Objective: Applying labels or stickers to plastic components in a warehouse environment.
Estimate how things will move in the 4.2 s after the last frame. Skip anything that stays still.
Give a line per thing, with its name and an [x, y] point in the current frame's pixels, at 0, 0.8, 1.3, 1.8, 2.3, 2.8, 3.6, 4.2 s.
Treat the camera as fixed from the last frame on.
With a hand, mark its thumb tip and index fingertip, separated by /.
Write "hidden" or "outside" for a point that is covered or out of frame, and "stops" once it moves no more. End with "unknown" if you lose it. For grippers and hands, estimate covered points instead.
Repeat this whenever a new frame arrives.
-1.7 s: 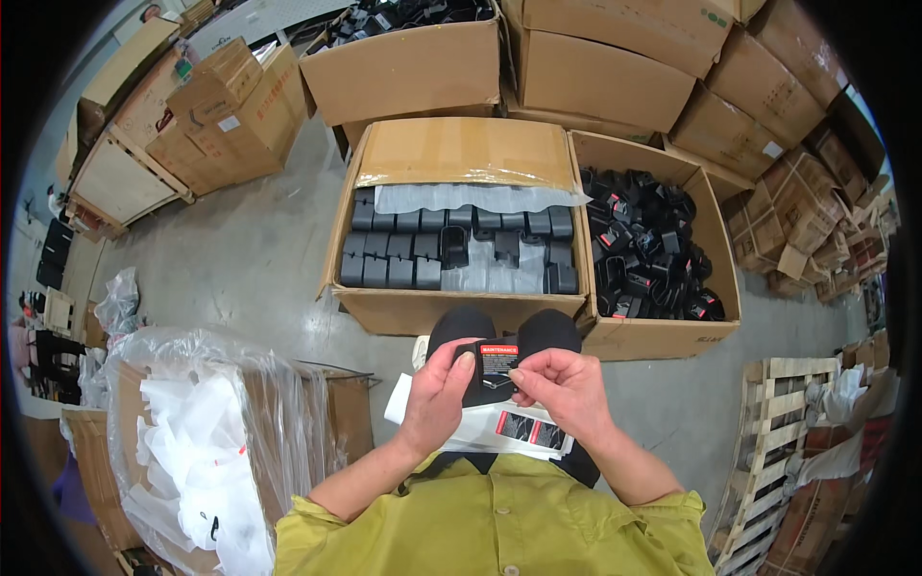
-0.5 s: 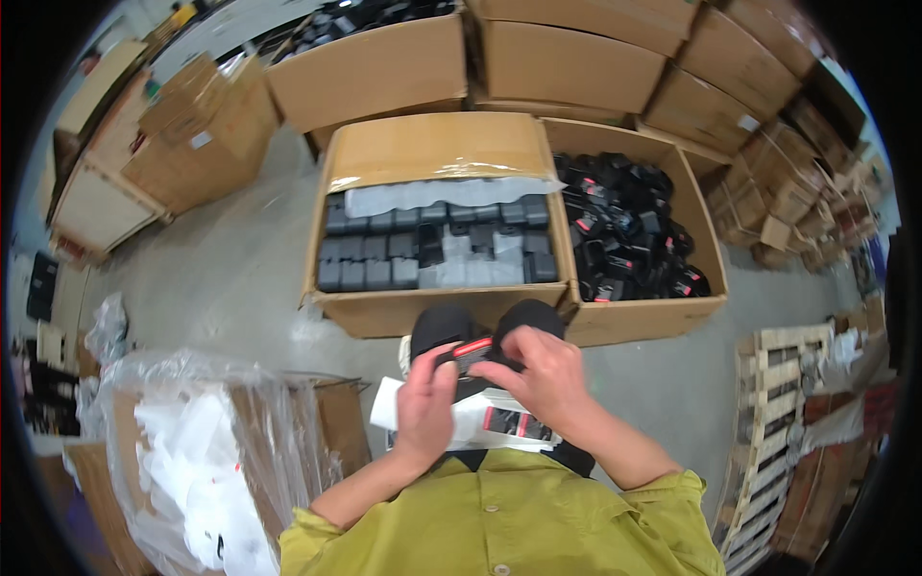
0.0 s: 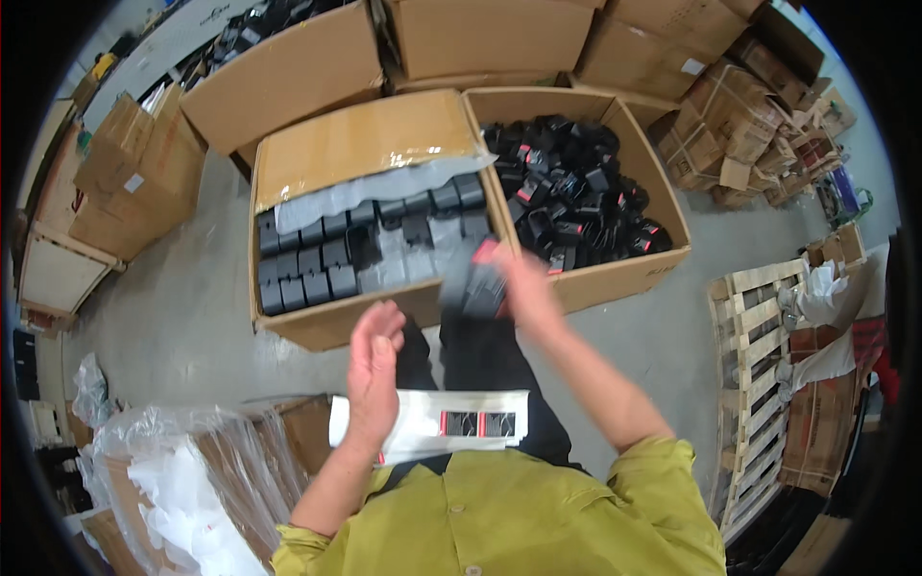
black plastic housing: [363, 243] [363, 243] [363, 243] [363, 243] [363, 243] [363, 243] [363, 243] [398, 210]
black and red sticker: [460, 423] [460, 416] [466, 420] [442, 426] [454, 384] [413, 393] [437, 293] [472, 231]
white sticker backing strip: [428, 419] [422, 418] [407, 404] [374, 415] [404, 425] [432, 419] stops
left hand: [387, 339]/[392, 312] [370, 426]/[376, 422] [448, 463]/[451, 455] [428, 422]/[437, 418] [422, 431]/[439, 435] [421, 418]/[418, 387] [356, 268]/[340, 251] [398, 248]/[400, 242]
right hand: [510, 246]/[491, 262] [480, 440]/[468, 415] [470, 442]/[461, 403] [451, 435]/[450, 420] [471, 377]/[470, 380] [433, 414]/[429, 405] [456, 310]/[461, 308] [491, 270]/[488, 255]

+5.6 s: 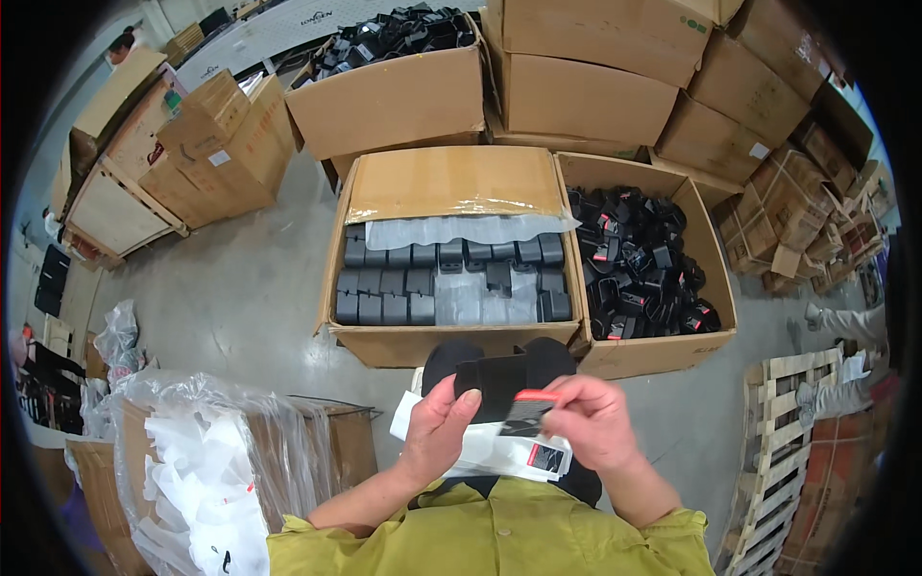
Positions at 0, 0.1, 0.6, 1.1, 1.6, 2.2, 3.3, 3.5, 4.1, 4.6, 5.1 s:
black plastic housing: [490, 387] [493, 390] [492, 405] [491, 411] [493, 412] [494, 408] hidden hidden hidden hidden hidden
black and red sticker: [530, 410] [503, 417] [511, 404] [507, 408] [510, 407] [504, 396] hidden hidden hidden hidden hidden
black and red sticker: [545, 458] [545, 458] [545, 458] [545, 458] [545, 458] [545, 458] [539, 456] [535, 456] [522, 456] [517, 457] [544, 426]
white sticker backing strip: [483, 445] [483, 445] [483, 445] [483, 445] [483, 445] [483, 445] [475, 427] [466, 421] [445, 412] [418, 435] [481, 448]
left hand: [475, 395]/[489, 379] [479, 397]/[494, 384] [482, 409]/[495, 393] [481, 415]/[495, 399] [485, 419]/[496, 403] [488, 423]/[490, 403] [454, 468]/[461, 462] [497, 471]/[507, 474] [497, 456]/[498, 435] [499, 456]/[505, 443] [500, 508]/[505, 491]
right hand: [544, 416]/[551, 406] [523, 422]/[527, 418] [527, 410]/[531, 410] [525, 413]/[527, 415] [525, 412]/[528, 414] [530, 400]/[549, 387] [529, 468]/[530, 446] [521, 465]/[526, 453] [528, 444]/[523, 435] [518, 463]/[519, 455] [555, 428]/[560, 427]

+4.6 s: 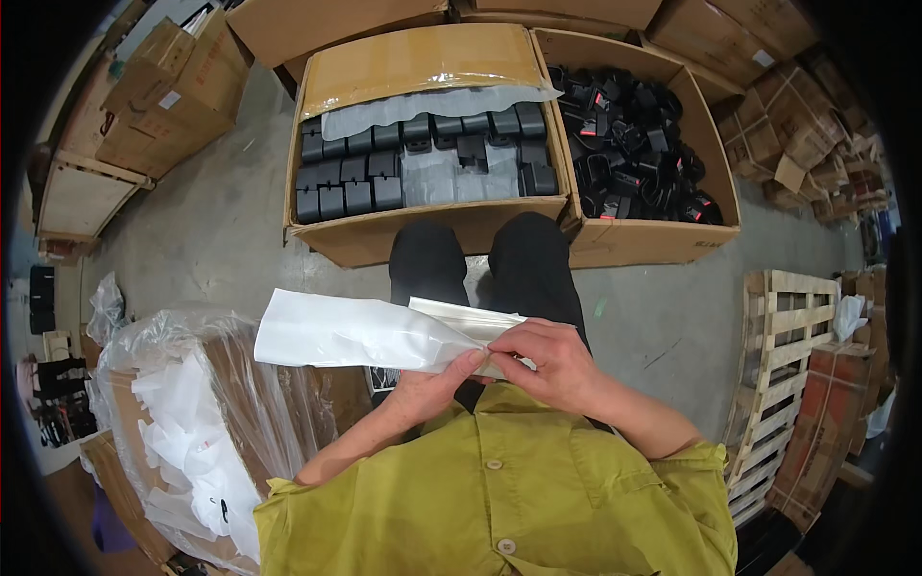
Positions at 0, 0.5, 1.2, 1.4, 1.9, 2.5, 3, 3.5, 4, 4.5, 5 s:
black plastic housing: [388, 193] [388, 193] [388, 193] [388, 193] [406, 196] [449, 241] [465, 263] [471, 263] stops
black and red sticker: [497, 353] [528, 312] [465, 307] [500, 247] [512, 219] [483, 132] [498, 148] [459, 267] [480, 250] stops
white sticker backing strip: [385, 334] [461, 344] stops
left hand: [477, 352]/[485, 336] [484, 417]/[491, 395] [466, 331]/[470, 311] [402, 250]/[381, 213] [423, 206]/[394, 194] [426, 216]/[476, 219] [435, 258]/[451, 249] [447, 271]/[463, 257] [451, 271]/[468, 259] [454, 271]/[468, 258] [458, 277]/[468, 262]
right hand: [501, 360]/[501, 350] [543, 315]/[549, 314] [502, 312]/[504, 305] [526, 273]/[528, 271] [530, 265]/[532, 252] [485, 233]/[491, 181] [481, 262]/[512, 187] [493, 295]/[493, 289] [509, 273]/[508, 273] stops

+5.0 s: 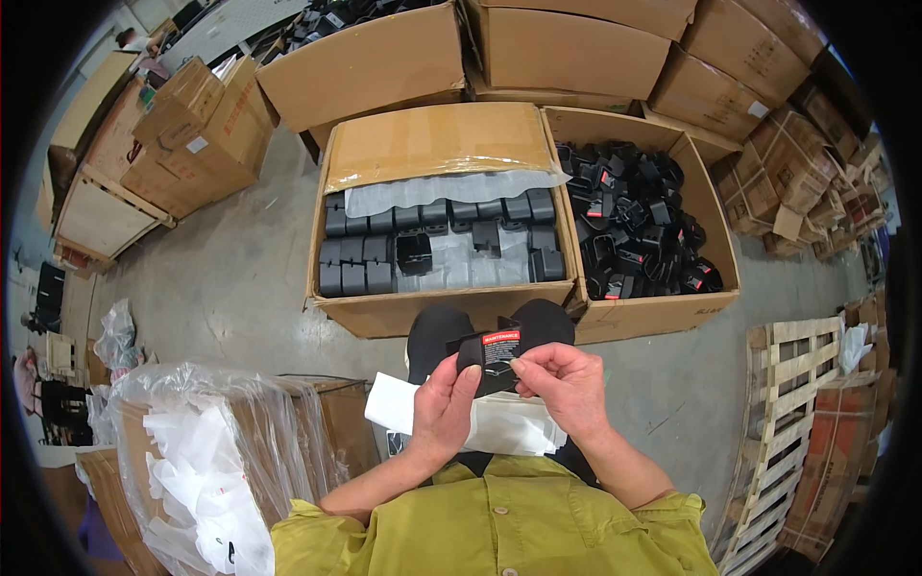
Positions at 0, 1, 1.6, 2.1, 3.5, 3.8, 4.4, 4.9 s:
white sticker backing strip: [478, 423] [478, 423] [301, 373] hidden hidden hidden [267, 419] hidden
stack of sticker sheets: [427, 435] [427, 435] [427, 435] [460, 432] [461, 434] [460, 427] [464, 424] [444, 423]
pile of white foam wrapping sheets: [203, 480] [203, 480] [203, 480] [235, 480] [216, 506] [219, 494] [238, 511] [200, 486]
left hand: [475, 370]/[484, 354] [399, 385]/[393, 366] [270, 426]/[259, 411] [359, 516]/[355, 509] [382, 430]/[379, 421] [282, 521]/[262, 490] [252, 515]/[229, 502] [192, 460]/[177, 443]
right hand: [519, 366]/[519, 363] [542, 348]/[545, 333] [540, 381]/[531, 361] [542, 389]/[538, 386] [518, 394]/[512, 371] [523, 390]/[521, 370] [533, 383]/[534, 369] [499, 399]/[505, 386]

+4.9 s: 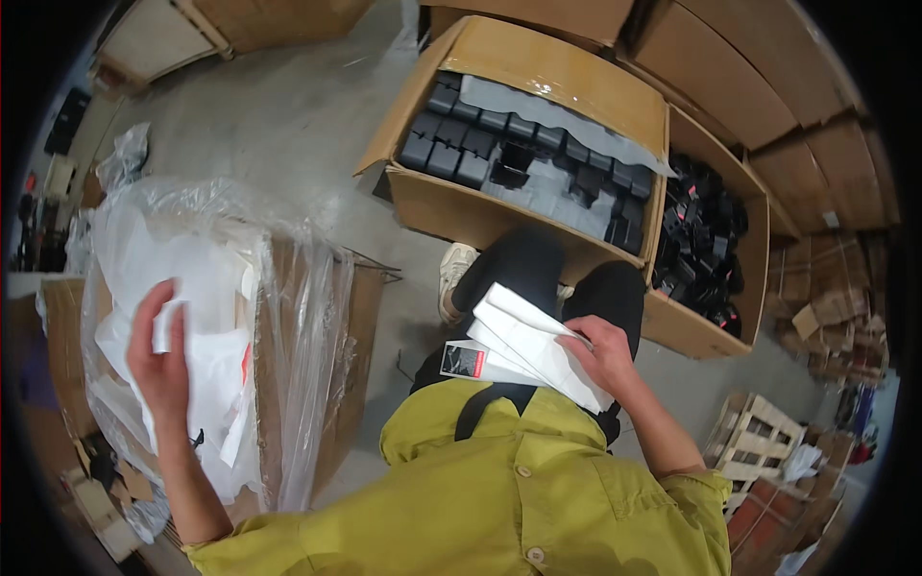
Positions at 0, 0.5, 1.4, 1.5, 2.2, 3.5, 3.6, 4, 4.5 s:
black and red sticker: hidden hidden [500, 349] [502, 357] [517, 354] [523, 347] [523, 347] [547, 328] [539, 303]
stack of sticker sheets: [530, 347] [556, 364] [571, 357] [571, 364] [545, 374] [558, 363] [558, 363] [546, 366] [560, 367]
left hand: [179, 312]/[167, 285] [517, 387]/[565, 326] [550, 349]/[546, 347] [538, 355]/[540, 347] [503, 369]/[510, 338] [526, 381]/[520, 374] [526, 380]/[521, 373] [482, 365]/[475, 336] [529, 317]/[530, 301]
right hand: [564, 341]/[572, 331] [564, 346]/[563, 333] [631, 350]/[614, 344] [634, 359]/[622, 352] [545, 367]/[552, 363] [533, 374]/[541, 362] [533, 374]/[540, 364] [566, 339]/[566, 338] [571, 311]/[570, 311]

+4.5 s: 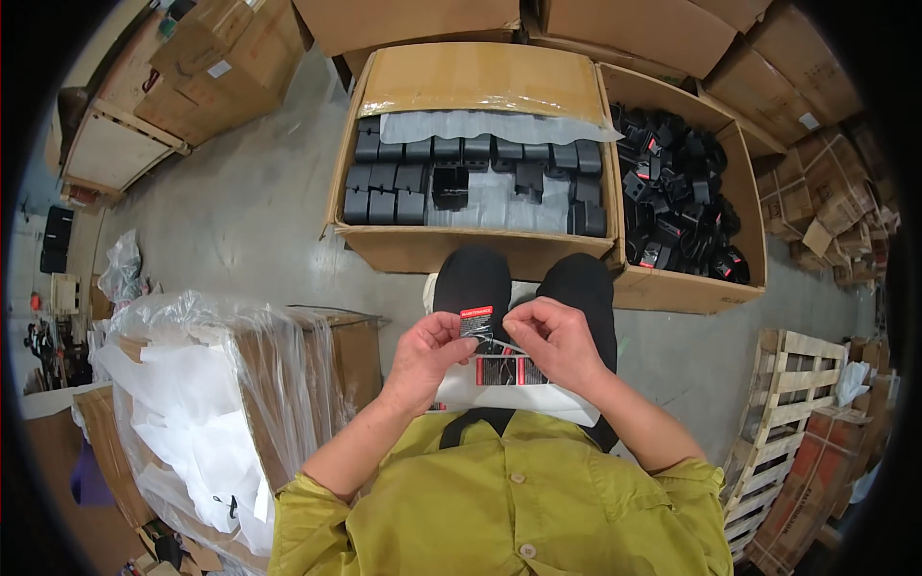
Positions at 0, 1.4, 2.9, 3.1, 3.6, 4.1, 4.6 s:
black plastic housing: [449, 187] [579, 285] [511, 313] [510, 315] stops
black and red sticker: [478, 325] [617, 210] [540, 325] [536, 323] stops
left hand: [473, 342]/[472, 326] [514, 301]/[522, 273] [499, 317]/[513, 303] [503, 319]/[515, 308] stops
right hand: [512, 326]/[514, 325] [591, 279]/[604, 226] [554, 338]/[562, 341] [549, 334]/[555, 336] stops

